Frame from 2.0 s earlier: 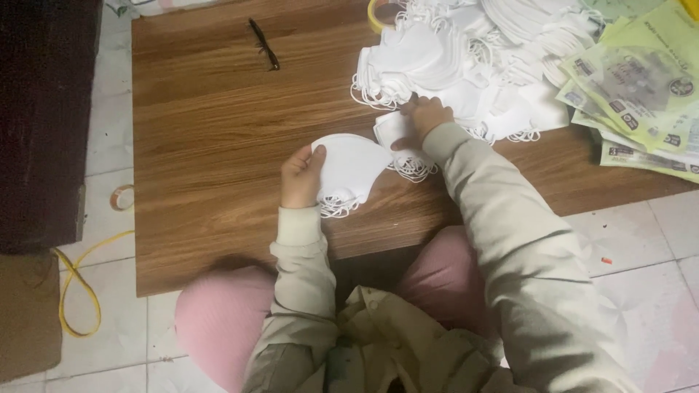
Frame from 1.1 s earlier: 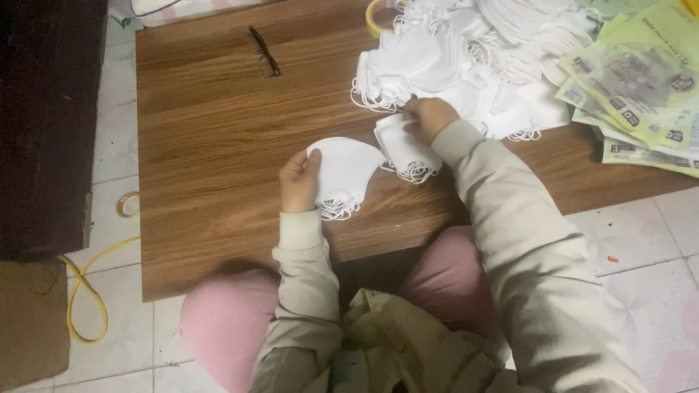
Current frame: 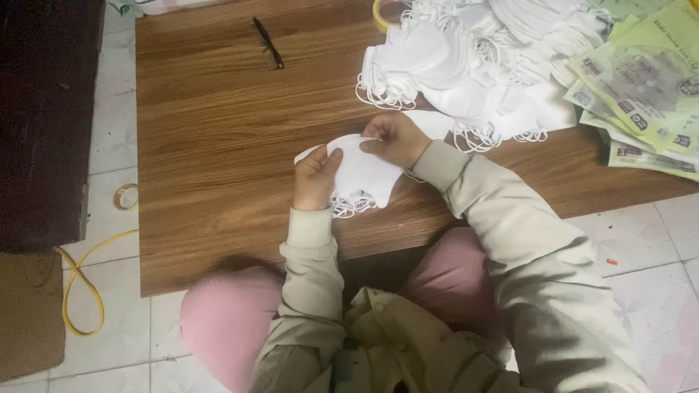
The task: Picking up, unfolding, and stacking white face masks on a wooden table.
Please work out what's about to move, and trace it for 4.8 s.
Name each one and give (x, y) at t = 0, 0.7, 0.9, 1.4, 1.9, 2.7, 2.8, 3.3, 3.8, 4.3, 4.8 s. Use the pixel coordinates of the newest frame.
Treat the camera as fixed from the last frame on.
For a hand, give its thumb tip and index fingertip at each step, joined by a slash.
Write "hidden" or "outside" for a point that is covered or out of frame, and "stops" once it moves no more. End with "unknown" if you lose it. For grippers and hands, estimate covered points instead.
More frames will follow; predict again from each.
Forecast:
stack of white face masks: (356, 172) (353, 169) (352, 170) (348, 170) (340, 169) (356, 174) (356, 174) (350, 168) stops
white face mask: hidden (399, 135) (398, 136) (404, 140) (383, 148) (364, 171) (362, 171) hidden hidden hidden hidden
white face mask: hidden hidden hidden hidden hidden hidden hidden (397, 140) (397, 140) (401, 141) (408, 130)
left hand: (337, 152)/(340, 147) (324, 152)/(327, 147) (323, 153)/(326, 147) (320, 153)/(323, 147) (323, 152)/(326, 146) (341, 153)/(343, 148) (340, 155)/(341, 150) (326, 152)/(327, 148) stops
right hand: (362, 146)/(364, 141) (400, 139)/(400, 116) (400, 140)/(400, 118) (407, 124)/(407, 116) (378, 125)/(378, 116) (357, 151)/(358, 144) (357, 152)/(359, 145) (399, 143)/(402, 121) (401, 145)/(405, 121) (404, 142)/(412, 128) (400, 117)/(408, 103)

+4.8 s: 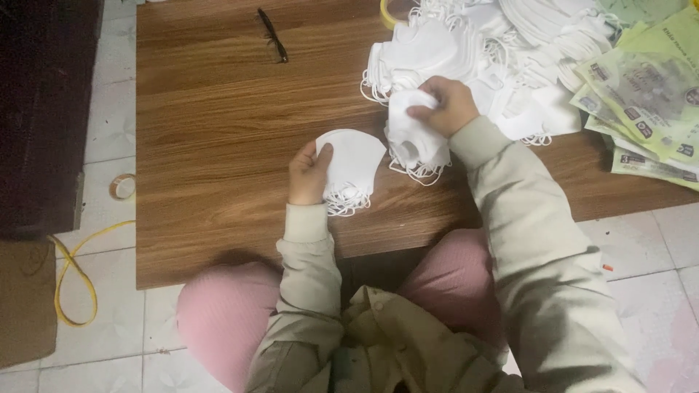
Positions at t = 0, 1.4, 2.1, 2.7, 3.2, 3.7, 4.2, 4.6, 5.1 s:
white face mask: (415, 126) (364, 163) (361, 154) hidden hidden hidden hidden hidden hidden
white face mask: hidden hidden hidden (407, 136) (415, 128) (373, 166) (359, 157) hidden hidden
left hand: (326, 146)/(328, 141) (341, 151)/(341, 143) (340, 155)/(340, 135) (339, 155)/(334, 134) (333, 144)/(334, 134) (356, 142)/(355, 142) (332, 142)/(334, 142) (328, 141)/(331, 140) (323, 140)/(327, 141)
right hand: (407, 112)/(416, 98) (363, 156)/(367, 119) (389, 117)/(393, 114) (408, 141)/(411, 120) (428, 100)/(424, 95) (372, 136)/(369, 130) (404, 126)/(402, 115) (403, 141)/(407, 115) (414, 110)/(417, 105)

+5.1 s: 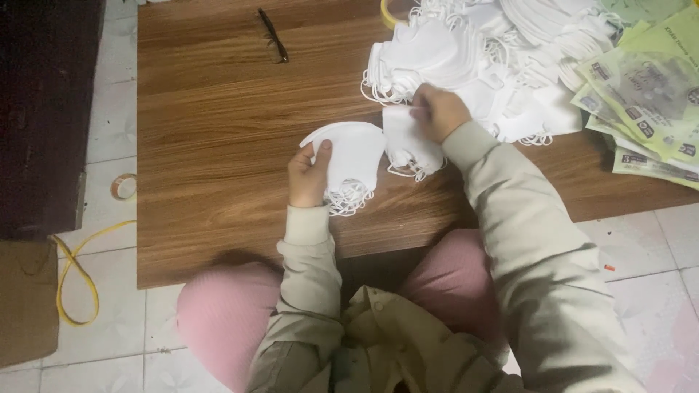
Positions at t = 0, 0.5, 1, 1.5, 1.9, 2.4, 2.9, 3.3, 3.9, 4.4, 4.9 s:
white face mask: (411, 135) (380, 151) (369, 162) (368, 166) (366, 166) hidden hidden hidden hidden hidden hidden
white face mask: hidden hidden hidden hidden hidden (405, 140) (405, 140) (406, 140) (417, 134) (386, 162) (378, 173)
left hand: (324, 141)/(327, 142) (328, 140)/(336, 142) (334, 141)/(344, 147) (341, 143)/(350, 150) (339, 144)/(346, 147) (326, 141)/(331, 140) (324, 142)/(329, 142) (324, 143)/(329, 141) (318, 141)/(322, 140) (339, 144)/(346, 145) (350, 145)/(359, 148)
right hand: (415, 110)/(418, 106) (380, 127)/(380, 121) (367, 140)/(368, 133) (366, 144)/(365, 135) (366, 143)/(366, 136) (409, 140)/(409, 117) (406, 145)/(409, 120) (409, 142)/(410, 123) (412, 124)/(420, 105) (374, 143)/(376, 133) (365, 162)/(366, 154)

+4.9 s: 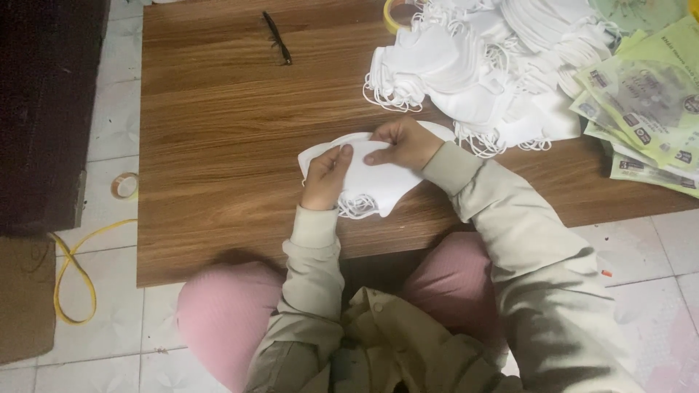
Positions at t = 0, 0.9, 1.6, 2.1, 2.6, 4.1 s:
white face mask: hidden hidden (408, 143) (409, 144) (416, 138) (371, 172)
left hand: (350, 145)/(359, 149) (358, 151)/(361, 153) (332, 145)/(339, 149) (331, 146)/(337, 149) (328, 146)/(336, 147) (351, 149)/(354, 151)
right hand: (364, 162)/(365, 155) (362, 166)/(363, 158) (407, 151)/(410, 120) (412, 150)/(416, 124) (424, 114)/(418, 105) (368, 149)/(367, 146)

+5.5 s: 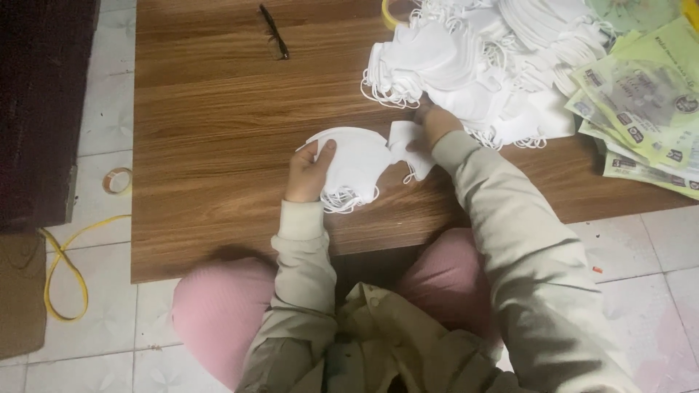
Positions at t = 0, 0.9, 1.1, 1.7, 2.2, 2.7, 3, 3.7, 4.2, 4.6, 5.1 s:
stack of white face masks: (353, 163) (348, 167) (346, 166) (348, 165) (358, 167) (352, 157) (350, 155) (347, 153) (348, 159) (353, 162) (327, 138)
white face mask: (408, 143) (409, 141) (414, 135) (379, 162) (371, 166) hidden hidden hidden hidden hidden hidden
white face mask: hidden hidden hidden hidden hidden (409, 147) (409, 147) (416, 112) (375, 156) (373, 161) hidden
left hand: (329, 142)/(333, 143) (329, 146)/(329, 144) (330, 146)/(328, 136) (335, 139)/(348, 141) (348, 146)/(354, 143) (325, 142)/(332, 135) (320, 140)/(324, 134) (322, 139)/(325, 134) (335, 139)/(347, 138) (332, 135)/(349, 143) (301, 137)/(301, 130)
right hand: (407, 146)/(416, 122) (411, 138)/(416, 123) (416, 118)/(420, 109) (379, 141)/(381, 136) (369, 148)/(372, 143) (386, 123)/(387, 124) (412, 142)/(418, 117) (411, 112)/(422, 101) (375, 145)/(377, 137) (371, 148)/(374, 142) (373, 115)/(373, 121)

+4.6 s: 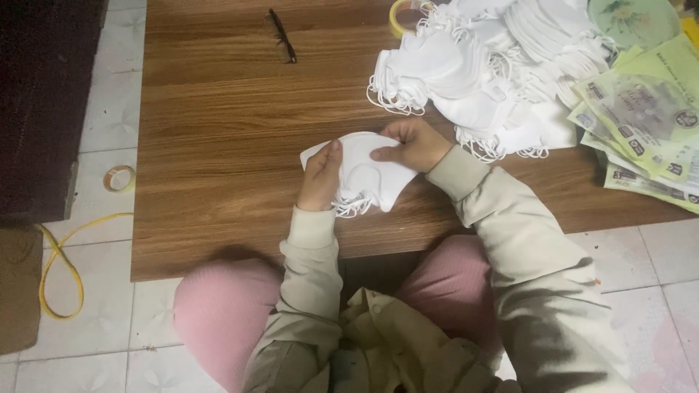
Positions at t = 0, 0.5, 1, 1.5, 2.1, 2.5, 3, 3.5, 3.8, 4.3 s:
stack of white face masks: (355, 168) (330, 144) (268, 156) (324, 145) (354, 155) (354, 155) (354, 154) (356, 159) (361, 160) (365, 162)
thick stack of white face masks: hidden (348, 190) (334, 172) (416, 123) (423, 124) (406, 122) stops
white face mask: hidden hidden hidden hidden (433, 114) (431, 115) (429, 95) (374, 159) stops
left hand: (335, 141)/(352, 149) (305, 141)/(305, 135) (278, 140)/(257, 125) (301, 140)/(300, 131) (333, 145)/(330, 137) (332, 144)/(331, 138) (333, 148)/(330, 136) (334, 142)/(340, 136) (331, 141)/(341, 136) (355, 151)/(353, 138)
right hand: (374, 155)/(377, 149) (377, 122)/(376, 128) (335, 181)/(352, 128) (423, 129)/(441, 87) (447, 111)/(458, 93) (453, 113)/(459, 97) (453, 93)/(456, 82) (384, 147)/(387, 137) stops

